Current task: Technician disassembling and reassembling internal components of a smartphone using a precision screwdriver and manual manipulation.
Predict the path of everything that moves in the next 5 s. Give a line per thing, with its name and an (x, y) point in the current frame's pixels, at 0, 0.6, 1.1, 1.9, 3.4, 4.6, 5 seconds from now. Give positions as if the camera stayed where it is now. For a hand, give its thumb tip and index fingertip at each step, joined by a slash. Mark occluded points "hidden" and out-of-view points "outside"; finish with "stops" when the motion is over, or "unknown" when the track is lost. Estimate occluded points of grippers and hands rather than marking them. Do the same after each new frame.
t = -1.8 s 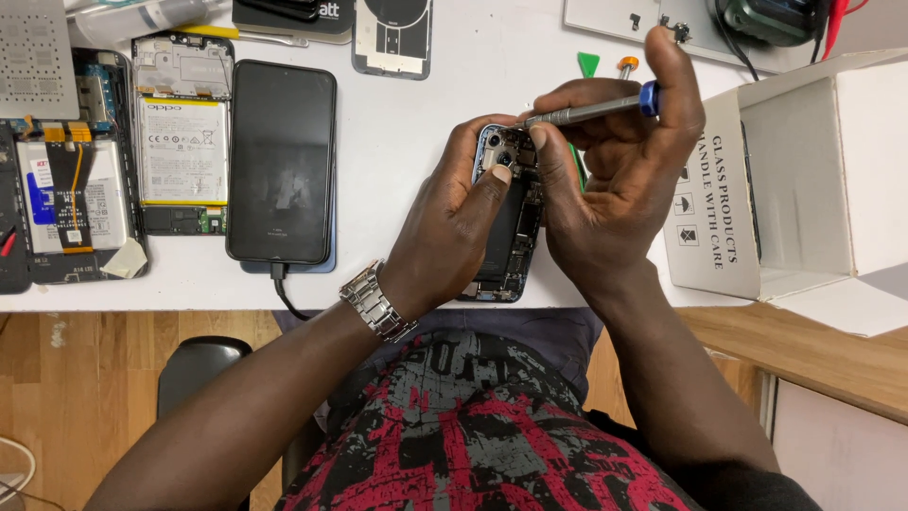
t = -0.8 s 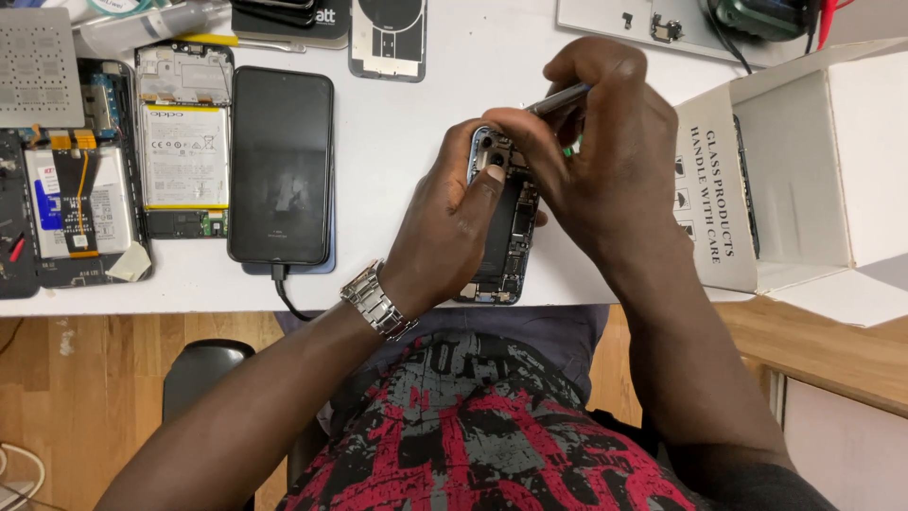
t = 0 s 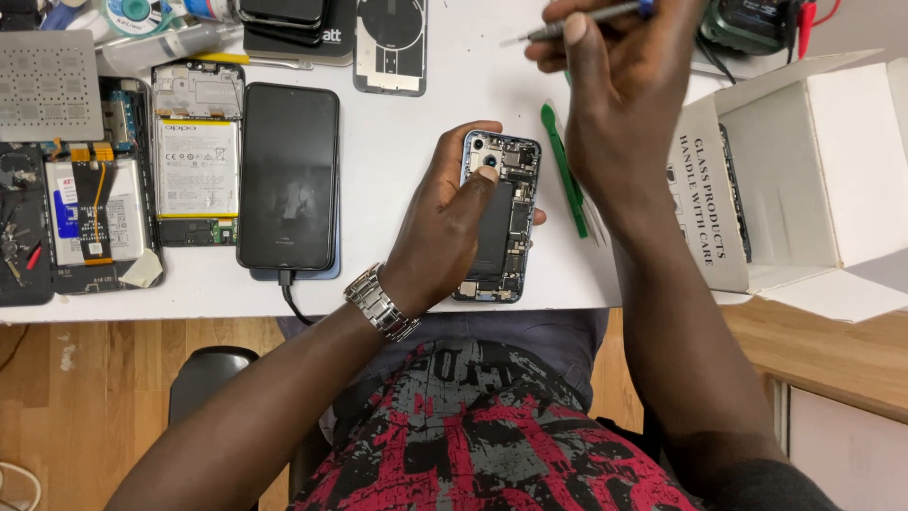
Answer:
precision screwdriver with blue cap: (585, 20) (550, 13) (578, 109) (584, 113) (577, 153) (583, 144) (583, 142)
left hand: (492, 164)/(505, 133) (487, 170)/(501, 122) (493, 180)/(494, 101) (500, 186)/(510, 111) (495, 163)/(507, 130) stops
right hand: (570, 14)/outside (552, 10)/outside (582, 105)/(614, 78) (586, 110)/(616, 83) (583, 154)/(607, 125) (585, 127)/(623, 91) (582, 128)/(619, 91)

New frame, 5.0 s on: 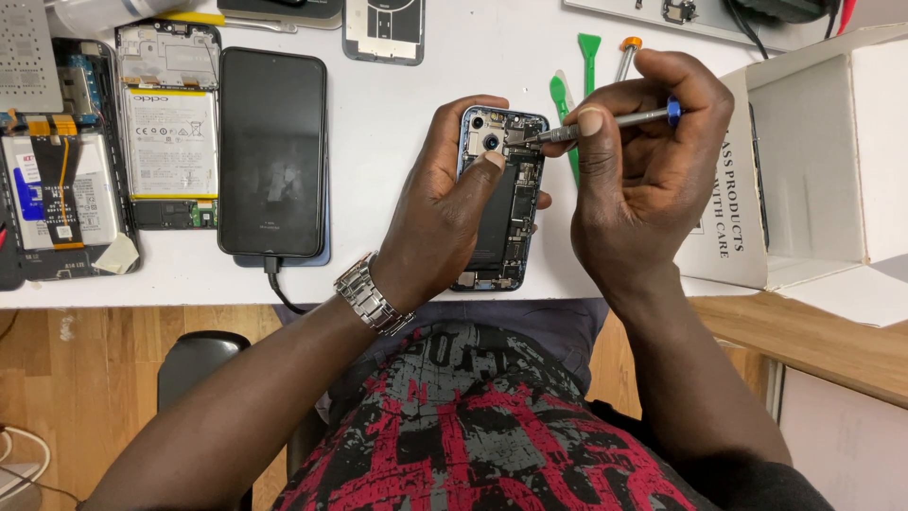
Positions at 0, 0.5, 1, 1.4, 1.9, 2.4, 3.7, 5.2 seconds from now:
precision screwdriver with blue cap: (594, 126) (595, 127) (558, 125) (554, 127) (563, 127) (571, 133) (614, 76) (550, 141)
left hand: (500, 150)/(506, 110) (502, 148)/(508, 112) (490, 156)/(503, 113) (489, 154)/(503, 118) (491, 153)/(504, 118) (495, 157)/(509, 120) (508, 150)/(501, 89) (507, 160)/(494, 106)
right hand: (594, 110)/(640, 67) (591, 110)/(639, 62) (530, 147)/(551, 51) (519, 141)/(535, 78) (519, 139)/(539, 110) (521, 143)/(562, 102) (608, 60)/outside (550, 141)/(610, 60)

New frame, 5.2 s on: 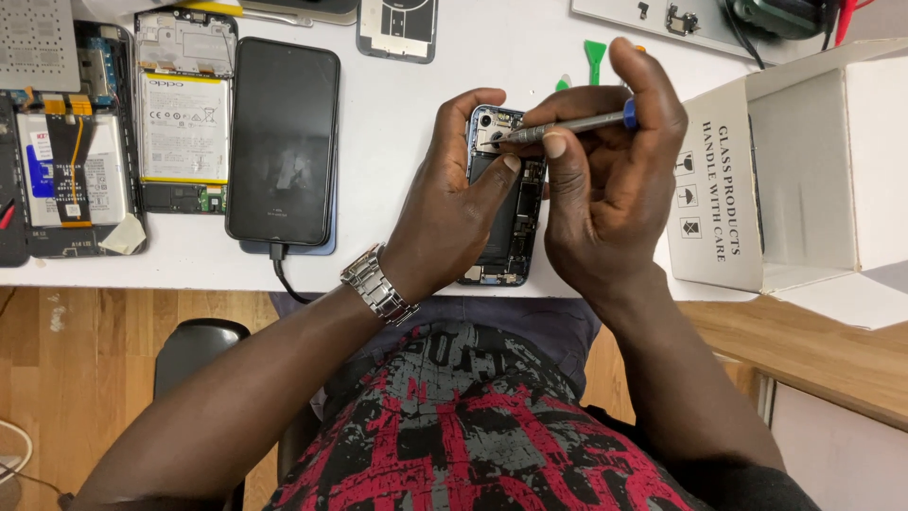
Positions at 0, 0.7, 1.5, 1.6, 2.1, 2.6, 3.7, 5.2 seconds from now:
precision screwdriver with blue cap: (560, 129) (546, 132) (528, 122) (526, 121) (515, 116) (509, 129) (514, 135) (598, 169)
left hand: (515, 152)/(503, 100) (517, 149)/(506, 105) (511, 155)/(498, 114) (499, 168)/(493, 110) (510, 150)/(504, 101) (513, 151)/(504, 99) (503, 165)/(505, 107) (532, 167)/(527, 124)
right hand: (560, 131)/(621, 51) (540, 138)/(591, 59) (473, 128)/(481, 90) (471, 133)/(480, 93) (510, 138)/(500, 67) (514, 146)/(491, 77) (499, 148)/(508, 107) (557, 149)/(552, 152)

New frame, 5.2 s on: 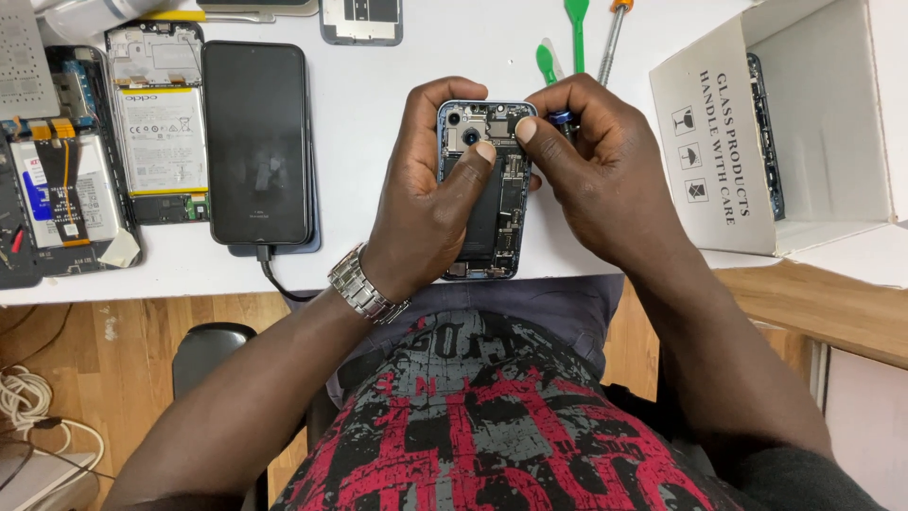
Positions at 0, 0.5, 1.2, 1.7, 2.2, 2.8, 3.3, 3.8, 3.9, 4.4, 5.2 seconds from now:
opened blue smartphone: (484, 190) (476, 182) (534, 170) (543, 106) (551, 113) (558, 115) (552, 123) (571, 124) (572, 124) (555, 130) (556, 131)
precision screwdriver with blue cap: (570, 138) (552, 150) (604, 142) hidden hidden hidden hidden hidden hidden hidden hidden
left hand: (493, 144)/(485, 97) (487, 145)/(472, 93) (519, 150)/(516, 105) (484, 108)/(472, 54) (484, 111)/(479, 67) (485, 109)/(488, 72) (482, 115)/(483, 88) (491, 122)/(504, 88) (492, 124)/(505, 87) (481, 125)/(490, 100) (489, 129)/(493, 98)
right hand: (522, 121)/(521, 124) (515, 153)/(510, 99) (547, 154)/(547, 125) (586, 115)/(618, 64) (581, 133)/(627, 88) (584, 137)/(634, 97) (580, 144)/(624, 103) (594, 144)/(646, 105) (593, 145)/(646, 105) (581, 149)/(628, 112) (585, 147)/(633, 97)

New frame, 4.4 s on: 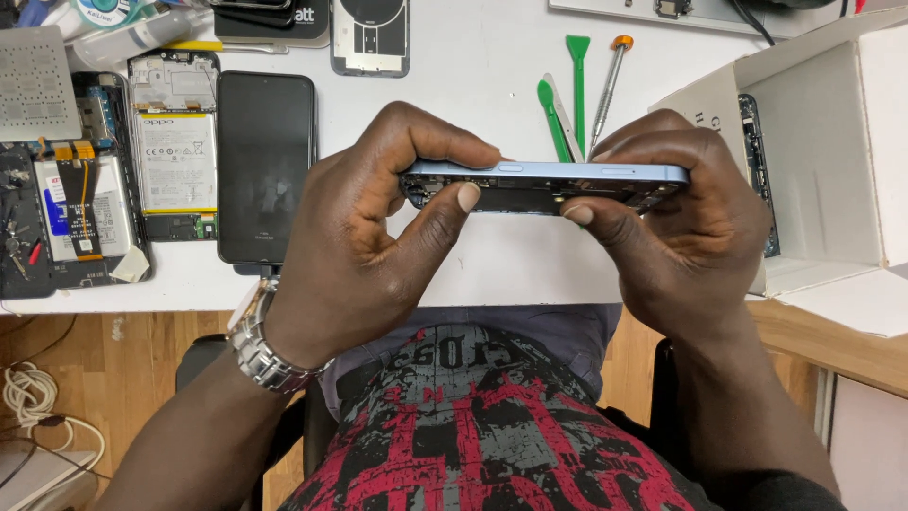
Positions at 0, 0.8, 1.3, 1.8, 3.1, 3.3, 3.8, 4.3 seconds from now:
opened blue smartphone: (543, 186) (546, 185) (537, 189) (541, 187) (468, 147) (473, 146) (463, 141) (452, 162)
left hand: (472, 185)/(483, 159) (480, 186)/(485, 155) (470, 190)/(478, 164) (483, 192)/(480, 161) (475, 179)/(383, 92) (473, 180)/(379, 92) (482, 188)/(385, 73) (469, 175)/(389, 89)
right hand: (570, 200)/(614, 168) (574, 198)/(620, 153) (564, 204)/(608, 162) (568, 200)/(611, 158) (481, 224)/(513, 182) (482, 224)/(514, 176) (513, 201)/(518, 172) (492, 223)/(497, 196)

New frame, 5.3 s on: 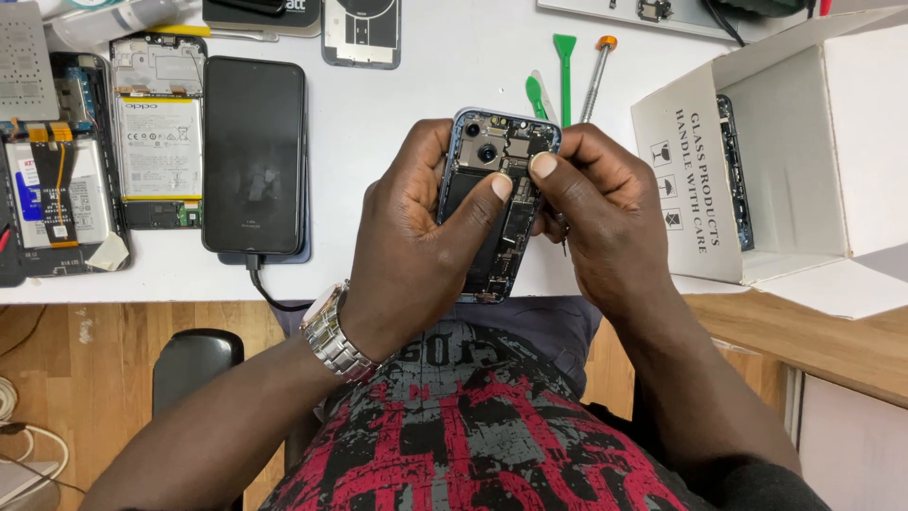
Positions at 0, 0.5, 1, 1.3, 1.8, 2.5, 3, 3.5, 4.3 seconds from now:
opened blue smartphone: (492, 204) (463, 200) (452, 202) (448, 206) (455, 211) (468, 213) (463, 213) (464, 221) (466, 226)
precision screwdriver with blue cap: (563, 236) (596, 128) (580, 100) (570, 83) (554, 53) (545, 149) (541, 161) (540, 183) (529, 198)
small phone component with flex cable: hidden hidden hidden hidden (494, 44) (489, 133) (473, 149) (477, 159) (481, 166)
left hand: (504, 177)/(496, 144) (467, 154)/(467, 129) (451, 164)/(449, 130) (449, 170)/(444, 124) (466, 175)/(450, 104) (468, 177)/(455, 103) (457, 157)/(463, 125) (457, 151)/(461, 138) (464, 155)/(464, 145)
right hand: (538, 160)/(537, 184) (545, 115)/(551, 114) outside outside (534, 50)/(534, 10) (505, 145)/(528, 89) (487, 153)/(523, 117) (496, 162)/(523, 134) (493, 174)/(502, 152)

